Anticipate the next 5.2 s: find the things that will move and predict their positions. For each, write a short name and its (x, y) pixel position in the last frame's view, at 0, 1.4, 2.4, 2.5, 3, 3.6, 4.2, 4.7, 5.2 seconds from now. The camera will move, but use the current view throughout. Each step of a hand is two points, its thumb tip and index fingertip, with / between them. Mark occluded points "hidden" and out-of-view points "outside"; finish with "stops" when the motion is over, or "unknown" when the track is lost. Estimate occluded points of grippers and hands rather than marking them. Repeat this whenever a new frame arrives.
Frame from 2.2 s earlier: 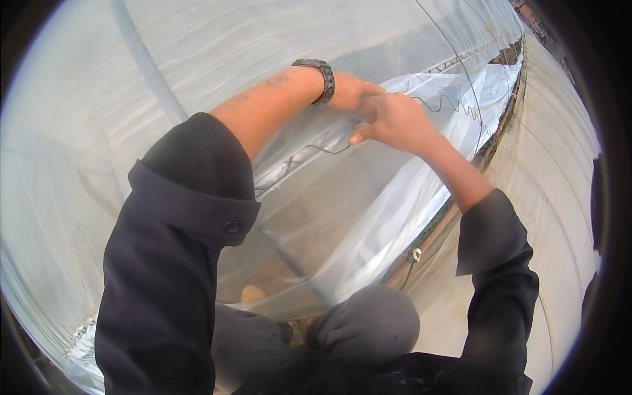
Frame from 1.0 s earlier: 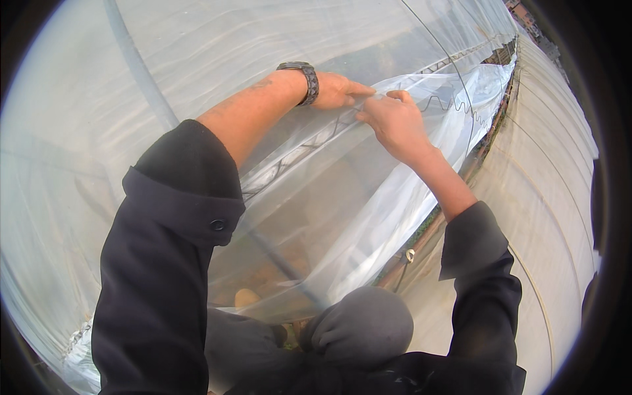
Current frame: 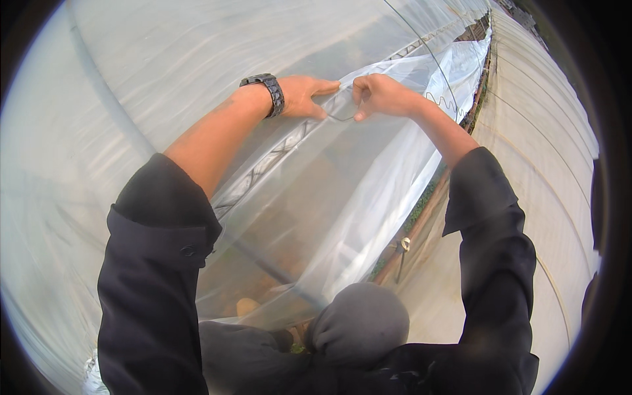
zigzag spring wire: (390, 96) (388, 78) (404, 74) (405, 75) (397, 59) (393, 49) (391, 46) (388, 46) (393, 49)
translucent plastic sheet: (360, 178) (369, 166) (375, 164) stops
left hand: (321, 114)/(335, 82) (327, 113)/(333, 89) (329, 112)/(339, 88) (329, 112)/(340, 89) stops
right hand: (355, 119)/(362, 102) (356, 80)/(369, 81) (383, 94)/(394, 88) (383, 95)/(394, 87) (379, 83)/(387, 66) (378, 75)/(383, 59) (376, 71)/(379, 56) (372, 72)/(376, 57) (374, 58)/(379, 56)

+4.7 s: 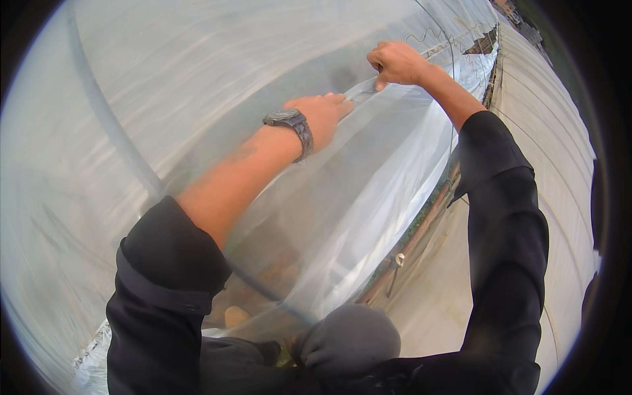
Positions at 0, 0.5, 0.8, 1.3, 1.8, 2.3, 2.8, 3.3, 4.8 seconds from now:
zigzag spring wire: (397, 57) (402, 61) (404, 68) (385, 67) stops
left hand: (321, 120)/(347, 106) (316, 118)/(345, 105) (317, 117)/(345, 103) (316, 113)/(342, 100) (322, 112)/(342, 96) (316, 121)/(341, 95) (308, 134)/(336, 104) (305, 132)/(335, 104) (334, 117)/(346, 82)
right hand: (379, 83)/(384, 68) (382, 69)/(387, 66) (393, 88)/(395, 73) (427, 309)/(441, 294) (377, 389)/(389, 373) (380, 390)/(391, 377) (374, 389)/(386, 376) outside/(380, 388) outside/(372, 389)

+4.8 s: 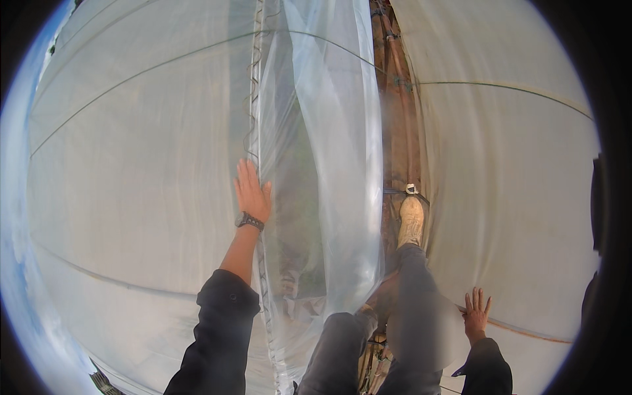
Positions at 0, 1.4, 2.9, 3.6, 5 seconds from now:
left hand: (267, 183)/(247, 162) (263, 165)/(240, 147) (267, 184)/(243, 162) (272, 179)/(247, 161) (271, 157)/(241, 149)
right hand: (463, 315)/(468, 293) (499, 162)/(497, 152) outside outside outside

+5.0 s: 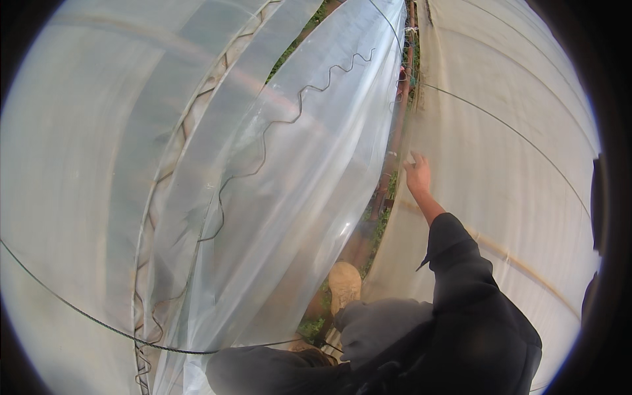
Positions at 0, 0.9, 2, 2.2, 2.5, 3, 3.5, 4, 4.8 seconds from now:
zigzag spring wire: (225, 188) (225, 188) (225, 188) (225, 188) (225, 188) (225, 188) (225, 188) (225, 188) (216, 201)
translucent plastic sheet: (281, 212) (281, 212) (281, 212) (281, 212) (281, 212) (281, 212) (281, 212) (264, 241) (246, 270)
zigzag spring wire: (411, 160) (406, 125) (432, 87) (422, 85) hidden hidden hidden hidden hidden
left hand: outside/(130, 382) (161, 394)/(131, 375) (156, 389)/(125, 366) (157, 393)/(126, 370) outside/(127, 380) outside outside/(129, 394) stops
right hand: (403, 159)/(411, 150) (401, 122)/(406, 125) (434, 81)/(428, 85) (418, 81)/(422, 85) (414, 115)/(422, 112) (272, 106)/(263, 97) (258, 172)/(255, 164) (296, 159)/(286, 140) (245, 142)/(249, 73)

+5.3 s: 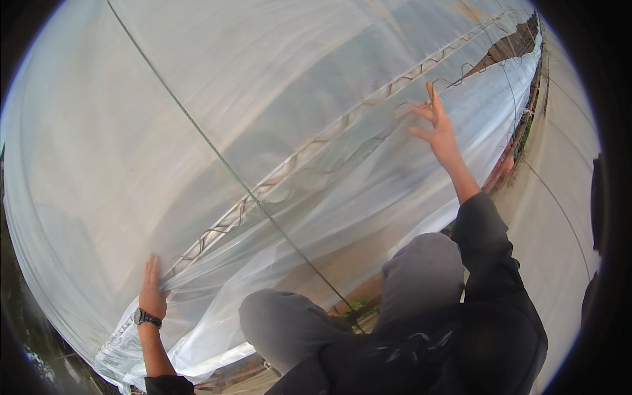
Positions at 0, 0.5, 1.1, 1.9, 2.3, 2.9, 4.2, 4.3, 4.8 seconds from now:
zigzag spring wire: (355, 153) (349, 158) (358, 153) (387, 169) (387, 169) (387, 169) (314, 144) (312, 127) (312, 129)
translucent plastic sheet: (360, 202) (353, 207) (361, 208) (381, 215) (381, 215) (379, 213) (314, 218) (319, 202) (320, 198)
right hand: (413, 127)/(430, 82) (410, 131)/(423, 86) (432, 152)/(440, 109) (441, 195)/(432, 193) (448, 185)/(438, 175) (436, 133)/(432, 120) (414, 77)/(419, 77) (388, 67)/(394, 65) (381, 73)/(386, 69)

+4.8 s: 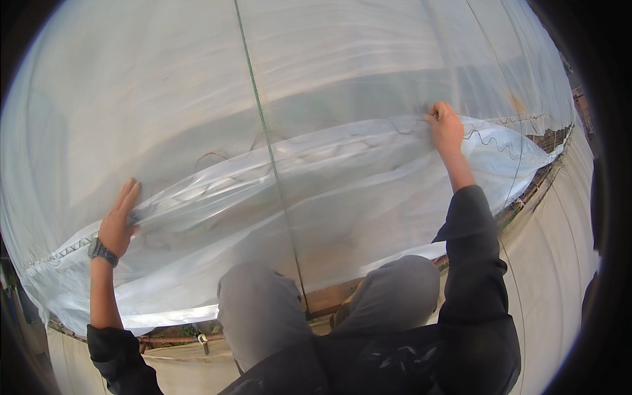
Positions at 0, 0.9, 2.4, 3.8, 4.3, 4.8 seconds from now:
zigzag spring wire: (360, 128) (359, 135) (421, 126) (391, 135) (397, 127) (392, 122)
translucent plastic sheet: (341, 193) (337, 209) (406, 179) (381, 193) (386, 192) (386, 197)
left hand: (132, 230)/(137, 184) (120, 223)/(132, 184) (122, 234)/(126, 188) (172, 223)/(132, 215) (241, 286)/(220, 249) (235, 260)/(216, 233)
right hand: (428, 113)/(433, 111) (439, 136)/(434, 132) (427, 132)/(428, 132) (427, 124)/(425, 122) (424, 124)/(423, 121) (429, 120)/(422, 116)

